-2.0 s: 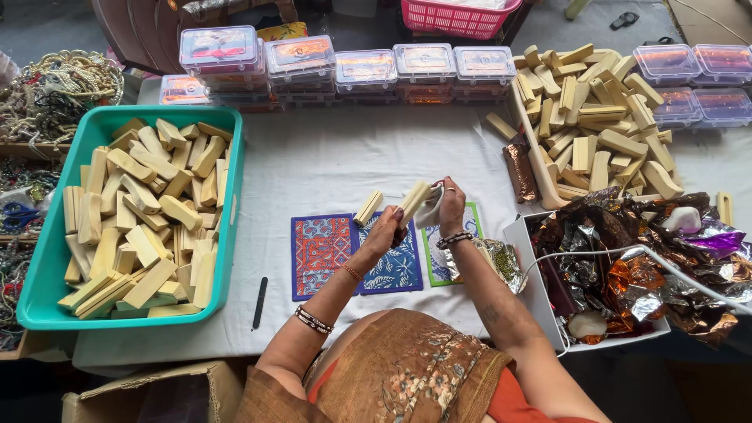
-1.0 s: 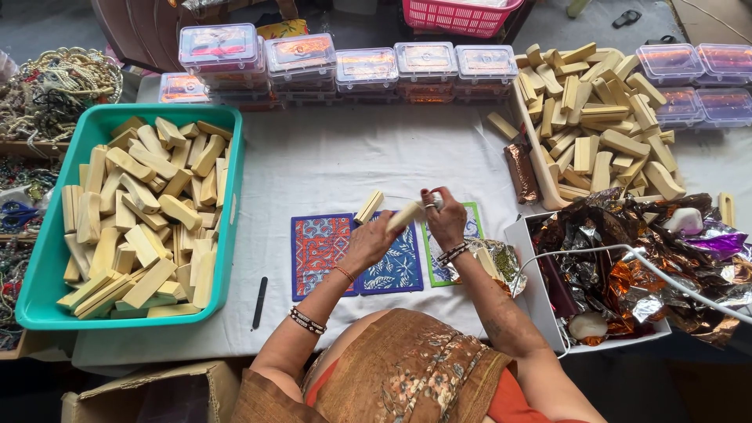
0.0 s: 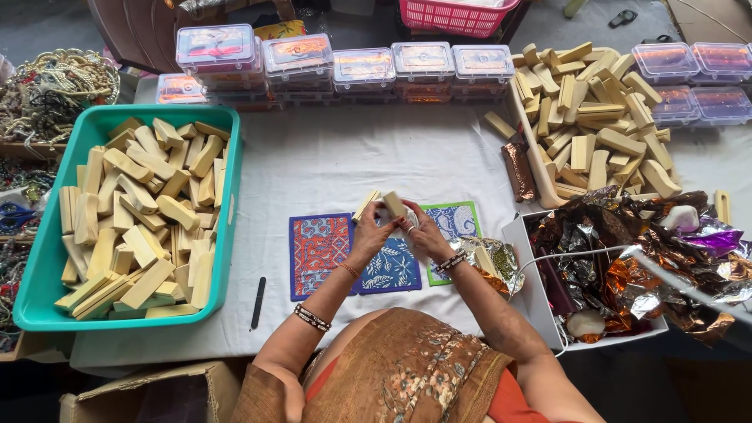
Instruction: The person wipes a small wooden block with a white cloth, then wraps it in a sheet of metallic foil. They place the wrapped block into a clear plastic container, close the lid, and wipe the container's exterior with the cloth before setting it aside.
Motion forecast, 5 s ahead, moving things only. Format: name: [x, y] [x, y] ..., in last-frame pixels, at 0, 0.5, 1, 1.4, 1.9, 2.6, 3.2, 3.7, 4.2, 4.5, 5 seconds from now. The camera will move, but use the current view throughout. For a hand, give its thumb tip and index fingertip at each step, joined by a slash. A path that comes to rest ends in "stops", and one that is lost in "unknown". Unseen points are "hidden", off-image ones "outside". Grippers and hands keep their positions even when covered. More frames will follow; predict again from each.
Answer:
pale wooden block: [396, 207] [404, 224] [407, 227] [396, 205] [405, 227] [414, 220] [400, 203] [407, 220] [406, 231] [401, 211] [400, 218]
white cloth: [405, 220] [421, 213] [413, 190] [407, 213] [418, 233] [420, 204] [401, 235] [418, 232] [415, 188] [416, 217] [406, 236]
left hand: [403, 219]/[386, 207] [408, 236]/[394, 228] [405, 217]/[402, 228] [399, 220]/[395, 220] [399, 240]/[390, 221] [404, 222]/[403, 236] [392, 223]/[379, 195] [399, 236]/[395, 216] [402, 217]/[405, 225] [395, 211]/[400, 204] [388, 225]/[393, 204]
right hand: [397, 220]/[397, 202] [411, 195]/[417, 205] [415, 199]/[412, 195] [397, 212]/[401, 199] [413, 201]/[417, 217] [432, 194]/[426, 194] [403, 212]/[403, 203] [417, 203]/[420, 212] [413, 203]/[410, 201] [426, 197]/[411, 198] [401, 219]/[401, 217]

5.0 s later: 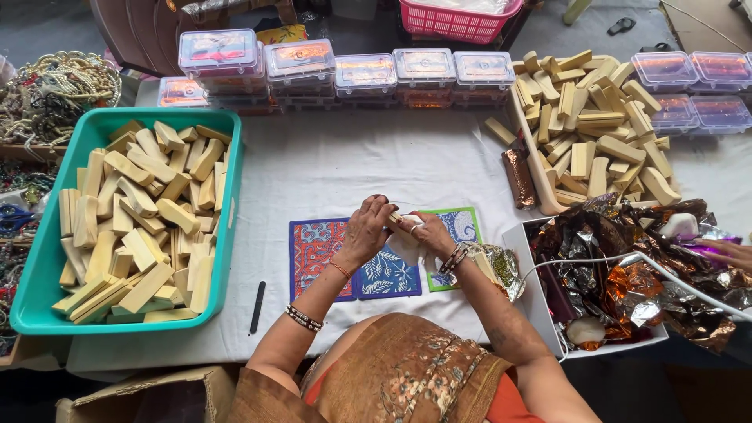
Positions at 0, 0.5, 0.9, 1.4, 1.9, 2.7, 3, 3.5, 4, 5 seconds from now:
white cloth: [407, 239] [394, 211] [417, 207] [407, 242] [418, 227] [408, 239] [407, 238] [422, 241] [388, 217] [413, 239]
left hand: [388, 228]/[394, 207] [403, 232]/[402, 233] [397, 227]/[396, 240] [391, 232]/[377, 207] [398, 233]/[390, 220] [398, 223]/[398, 216] [398, 231]/[384, 215] [398, 239]/[392, 222] [399, 240]/[402, 240] [385, 216]/[386, 210]
right hand: [401, 222]/[401, 219] [393, 235]/[388, 223] [431, 195]/[420, 200] [406, 217]/[405, 214] [427, 202]/[426, 209] [419, 207]/[407, 208] [401, 225]/[405, 209] [416, 205]/[415, 216] [396, 240]/[394, 223] [412, 221]/[410, 213]

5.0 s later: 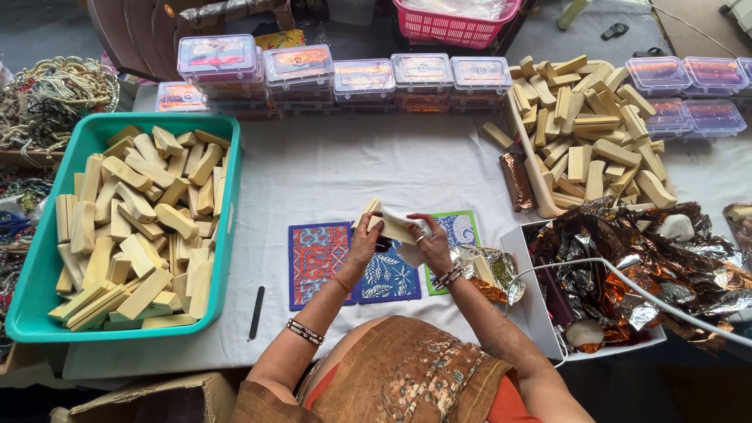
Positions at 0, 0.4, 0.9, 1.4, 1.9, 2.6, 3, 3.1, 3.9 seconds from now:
pale wooden block: [395, 229] [404, 230] [395, 234] [371, 223] [386, 221] [393, 238] stops
pale wooden block: [368, 211] [368, 211] [368, 211] [368, 211] [379, 213] [383, 233] stops
white cloth: [410, 243] [426, 233] [407, 215] [414, 240] [413, 236] [418, 236] [426, 236] stops
left hand: [382, 221]/[383, 214] [397, 241]/[391, 233] [393, 229]/[396, 243] [362, 224]/[353, 220] [378, 232]/[373, 206] [390, 247]/[374, 226] [399, 256]/[380, 230] stops
right hand: [410, 226]/[407, 218] [431, 209]/[431, 210] [407, 226]/[408, 217] [402, 272]/[405, 246] [401, 268]/[404, 243] [404, 269]/[406, 244] [412, 276]/[410, 245] stops

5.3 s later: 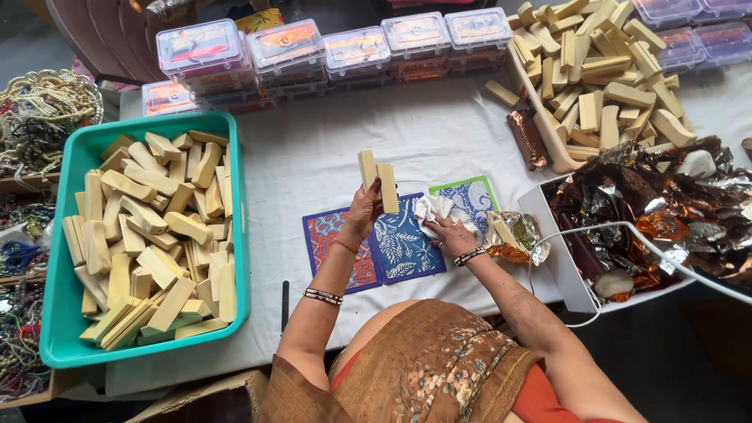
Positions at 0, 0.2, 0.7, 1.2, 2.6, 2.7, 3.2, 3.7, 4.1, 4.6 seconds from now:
pale wooden block: [388, 188] [386, 183] [409, 217] [408, 238] [406, 183] [407, 183] [392, 177] [397, 235] [398, 240] [404, 232]
pale wooden block: [368, 169] [365, 162] hidden hidden [390, 169] [390, 170] [401, 174] hidden hidden hidden
white cloth: [438, 213] [432, 195] [400, 176] [401, 193] [503, 177] stops
left hand: [378, 178]/[386, 178] [369, 172]/[389, 176] [401, 198]/[415, 199] [406, 218]/[411, 222] [386, 176]/[406, 177] [384, 176]/[408, 179] [408, 191]/[406, 183] [395, 248]/[393, 227] [399, 249]/[406, 239] [398, 243]/[396, 220]
right hand: [432, 245]/[425, 222] [433, 210]/[433, 192] [406, 195]/[395, 181] [406, 202]/[395, 191] [408, 204]/[410, 194] [410, 201]/[412, 191] [410, 204]/[410, 188] [408, 238]/[400, 223] [407, 252]/[400, 226] [415, 241]/[407, 218]

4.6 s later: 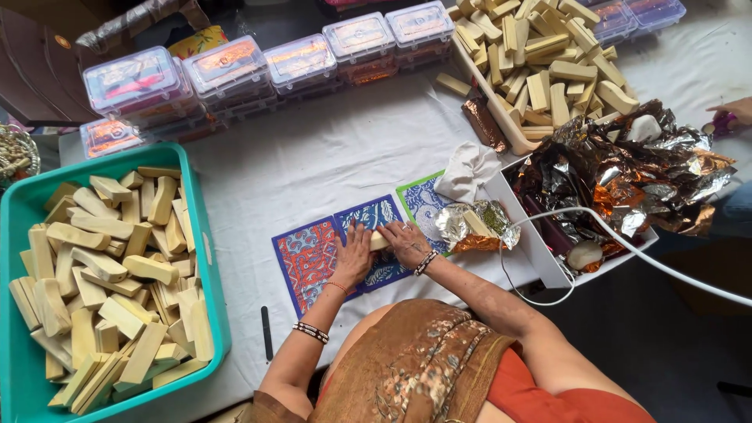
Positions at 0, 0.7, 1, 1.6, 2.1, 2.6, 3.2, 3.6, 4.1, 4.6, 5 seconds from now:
pale wooden block: [378, 240] [387, 236] [387, 236] [388, 237] [378, 229] [361, 216] [362, 227] [360, 228] [382, 224] [383, 233] [372, 237]
pale wooden block: hidden [389, 243] [389, 243] [391, 243] [381, 234] [366, 220] [368, 230] [366, 231] [386, 230] [386, 239] hidden
copper and silver foil sheet: hidden hidden hidden [609, 150] [523, 127] [370, 206] [371, 198] [386, 204] [366, 196] stops
left hand: [373, 253]/[368, 230] [379, 250]/[369, 231] [379, 251]/[370, 231] [380, 253]/[371, 231] [370, 248]/[359, 228] [364, 230]/[350, 219] [363, 240]/[351, 228] [362, 240]/[350, 229] [377, 240]/[367, 223] [373, 248]/[369, 226] [380, 264]/[367, 231]
right hand: [390, 248]/[377, 226] [480, 179]/[475, 163] [614, 146]/[628, 149] [633, 153]/[633, 155] [499, 160]/[500, 155] [370, 266]/[367, 255] [375, 230]/[372, 230] [410, 216]/[410, 213] [397, 218]/[399, 205] [385, 230]/[383, 215] [385, 240]/[374, 230]

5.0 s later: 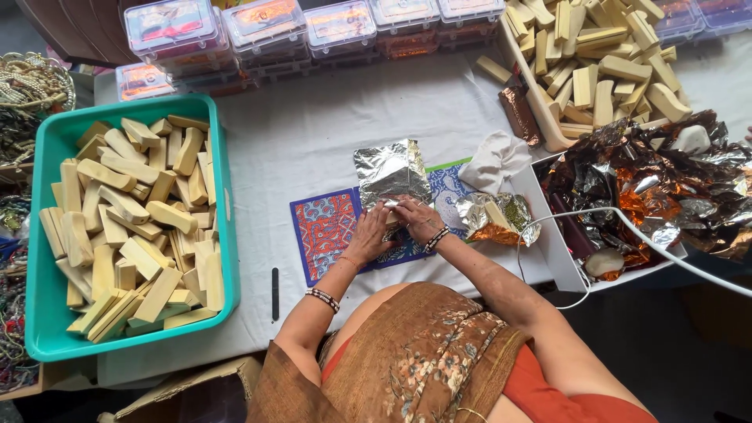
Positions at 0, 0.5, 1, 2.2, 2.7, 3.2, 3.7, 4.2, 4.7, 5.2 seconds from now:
copper and silver foil sheet: [391, 174] [390, 173] [394, 174] [396, 186] [396, 184] [394, 188] [393, 196] [394, 197] [392, 209] [393, 217]
left hand: [395, 243]/[387, 208] [381, 232]/[385, 225] [378, 217]/[382, 208] [391, 217]/[389, 204] [387, 219]/[389, 203] [386, 225]/[387, 206] [383, 212]/[382, 203] [383, 208]/[388, 202] [386, 227]/[386, 209] [384, 214]/[382, 209]
right hand: [404, 219]/[393, 208] [400, 219]/[397, 207] [397, 228]/[395, 203] [413, 196]/[414, 195] [398, 222]/[395, 205] [407, 223]/[394, 205] [405, 210]/[399, 201] [406, 204]/[403, 199] [399, 226]/[401, 209] [400, 211]/[403, 209]

